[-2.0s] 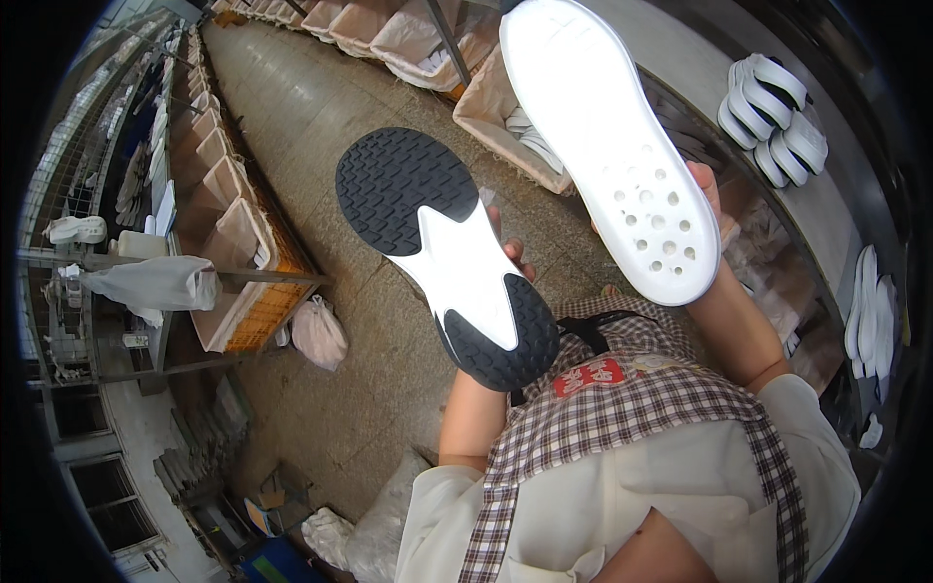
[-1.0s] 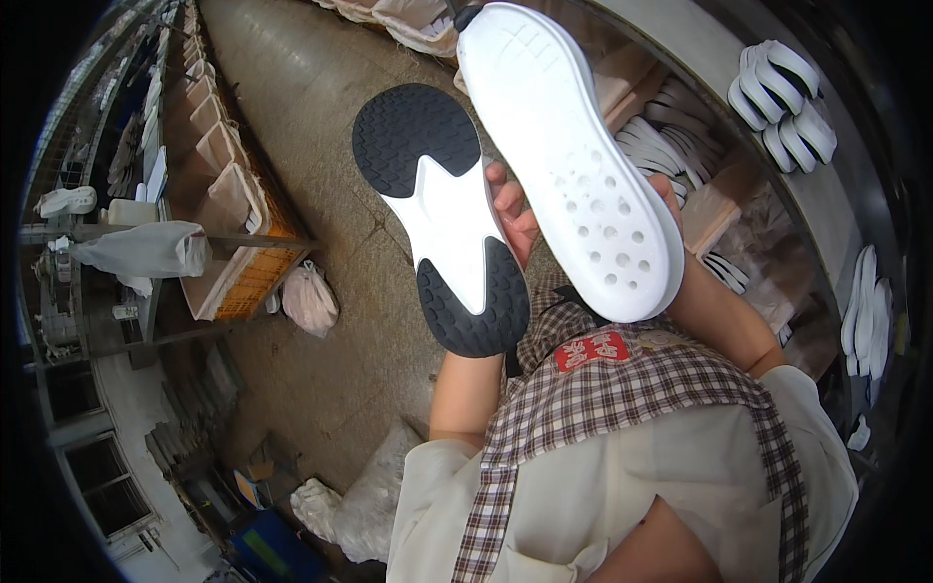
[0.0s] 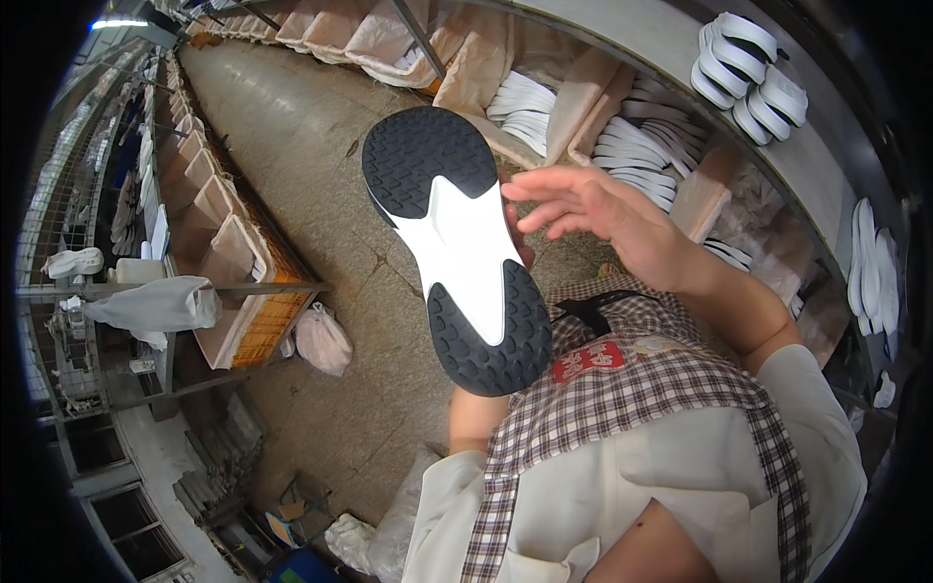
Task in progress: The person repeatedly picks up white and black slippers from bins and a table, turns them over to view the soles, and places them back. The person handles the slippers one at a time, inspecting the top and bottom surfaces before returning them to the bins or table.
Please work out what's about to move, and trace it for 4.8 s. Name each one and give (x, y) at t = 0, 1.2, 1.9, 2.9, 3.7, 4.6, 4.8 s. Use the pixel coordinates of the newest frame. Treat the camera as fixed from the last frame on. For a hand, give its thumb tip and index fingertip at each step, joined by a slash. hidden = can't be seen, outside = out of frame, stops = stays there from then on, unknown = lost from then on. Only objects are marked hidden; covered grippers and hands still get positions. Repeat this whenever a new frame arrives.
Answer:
white and black shoe sole: (458, 251) (590, 175) (594, 243) (685, 407) (728, 238) stops
small bunch of white and black soles: hidden (555, 215) (578, 234) (695, 415) (731, 230) stops
short stack of white and black soles: (741, 51) (720, 61) (748, 68) (704, 430) (740, 219) stops
left hand: (462, 233)/(472, 198) (566, 160)/(594, 133) (575, 249)/(549, 224) (660, 384)/(660, 372) (667, 384)/(666, 382) (639, 375)/(637, 373) (597, 394)/(584, 387)
right hand: (591, 181)/(517, 184) (746, 25)/(754, 34) (803, 7)/(792, 8) (733, 408)/(698, 385) (750, 243)/(749, 225) (749, 251)/(752, 238) (704, 295)/(701, 288)

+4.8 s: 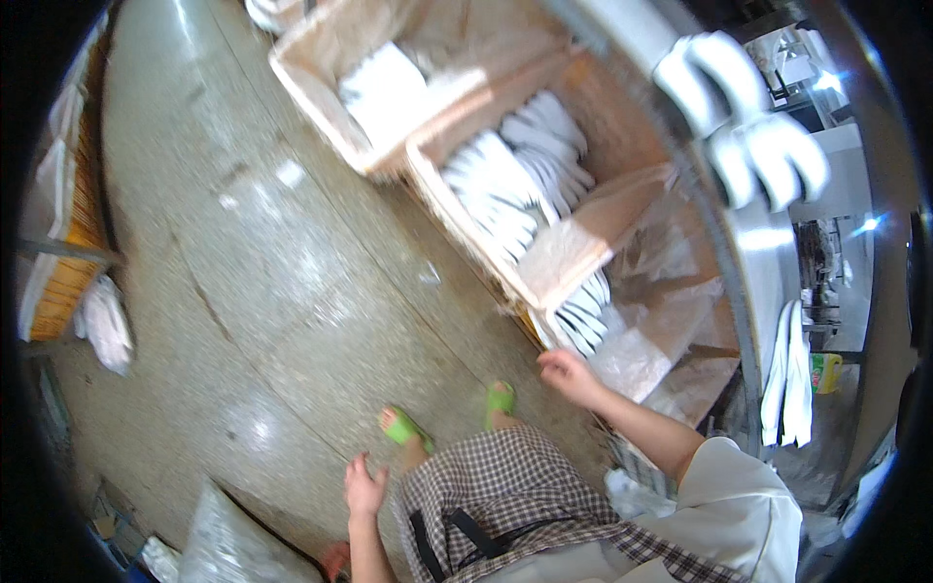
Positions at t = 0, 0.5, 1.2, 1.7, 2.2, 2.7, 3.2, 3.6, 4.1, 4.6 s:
left hand: (386, 473)/(369, 460) (253, 421)/(236, 397) (199, 243)/(196, 233) (158, 111)/(171, 97) outside unknown
right hand: (544, 373)/(540, 362) outside outside outside outside unknown

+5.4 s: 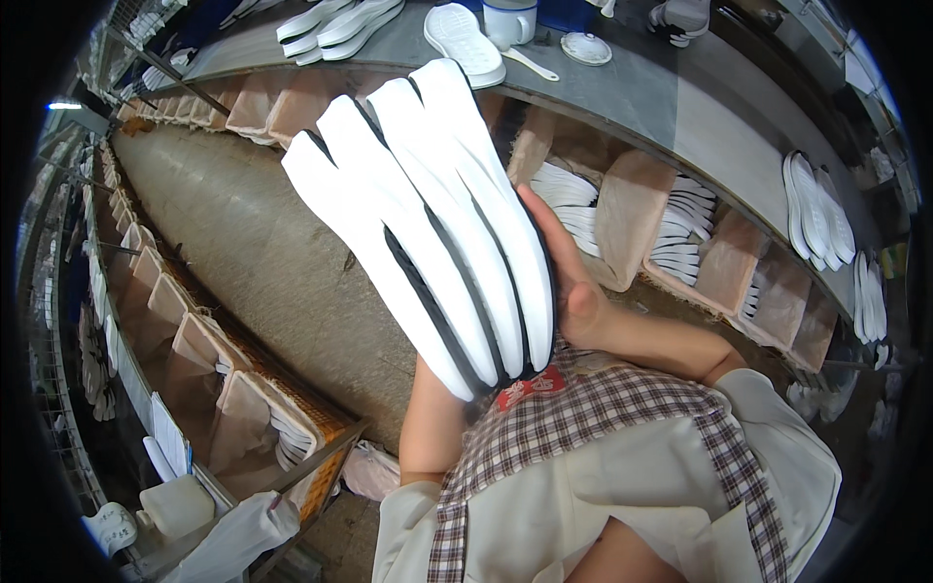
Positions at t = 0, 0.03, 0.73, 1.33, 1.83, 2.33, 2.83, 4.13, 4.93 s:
stack of white and black soles: (434, 226) (431, 226) (405, 220) (402, 213) (434, 217) (446, 221) (460, 247) (478, 240) (502, 270)
right hand: (589, 292)/(518, 187) (590, 292)/(516, 189) (538, 290)/(516, 219) (510, 292)/(500, 196) (511, 306)/(512, 190) (516, 315)/(517, 194) (520, 318)/(519, 204) (522, 293)/(531, 184) (534, 234)/(528, 178)

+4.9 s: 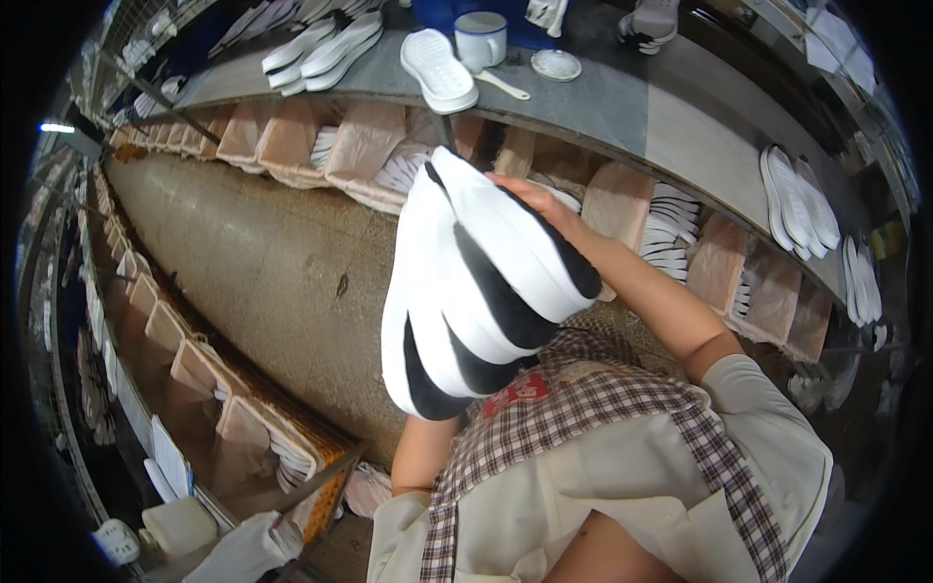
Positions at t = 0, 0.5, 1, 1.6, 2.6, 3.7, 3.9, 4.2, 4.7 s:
stack of white and black soles: (478, 284) (474, 273) (464, 270) (459, 263) (455, 262) (437, 288) (412, 303) (404, 293) (448, 239)
right hand: (507, 248)/(497, 196) (532, 238)/(510, 220) (533, 222)/(503, 227) (520, 312)/(503, 218) (525, 326)/(505, 226) (497, 225)/(452, 229) (484, 223)/(427, 234) (503, 383)/(457, 265) (735, 198)/(702, 172)

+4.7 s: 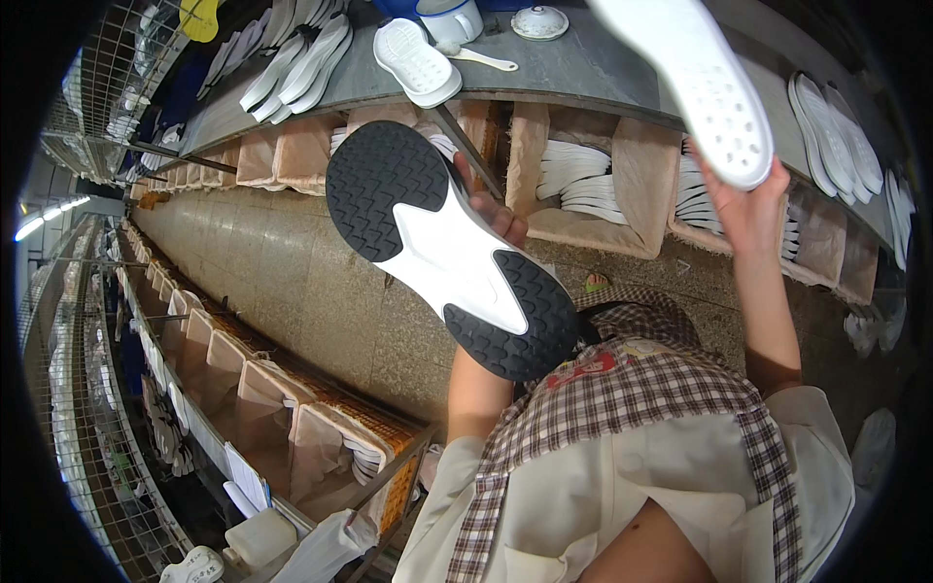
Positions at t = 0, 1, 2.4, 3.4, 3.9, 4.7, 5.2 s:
stack of white and black soles: (449, 254) (519, 194) (486, 206) (411, 287) (415, 286) (424, 271) (560, 214)
single white and black sole: (697, 76) (744, 97) stops
single white and black sole: hidden hidden hidden (532, 152) (516, 178) (511, 186) (533, 215)
left hand: (438, 242)/(461, 161) (494, 183)/(524, 160) (463, 173)/(494, 129) (383, 246)/(397, 196) (376, 256)/(410, 192) (394, 237)/(429, 182) (540, 198)/(540, 179)
right hand: (767, 150)/(726, 122) (590, 328)/(595, 226) (626, 279)/(630, 192) (665, 184)/(584, 163) (642, 243)/(571, 189) (629, 296)/(580, 206) (566, 291)/(580, 196)

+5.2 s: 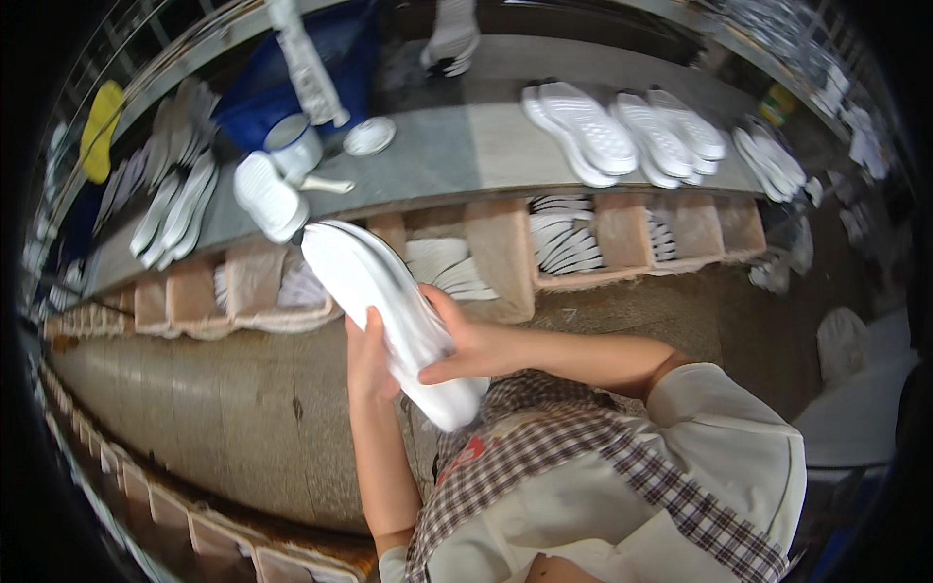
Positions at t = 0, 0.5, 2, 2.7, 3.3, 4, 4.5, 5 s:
stack of white and black soles: (405, 313) (612, 105) (583, 107) stops
single white and black sole: (382, 321) (613, 86) (585, 95) stops
stack of white and black soles: (452, 39) (452, 39) (459, 40) (501, 190) (383, 350) (359, 395) (346, 398) (308, 400)
left hand: (383, 305)/(382, 288) (403, 292)/(399, 280) (379, 359)/(377, 355) (483, 229)/(444, 222) (353, 354)/(385, 318) (329, 410)/(350, 361) (322, 418)/(333, 374) (298, 410)/(303, 377)
right hand: (424, 378)/(418, 292) (628, 76)/(608, 91) (456, 54)/(458, 61) (552, 278)/(546, 245) (416, 323)/(408, 299) (330, 360)/(314, 369) (332, 405)/(285, 331) (369, 426)/(319, 346)

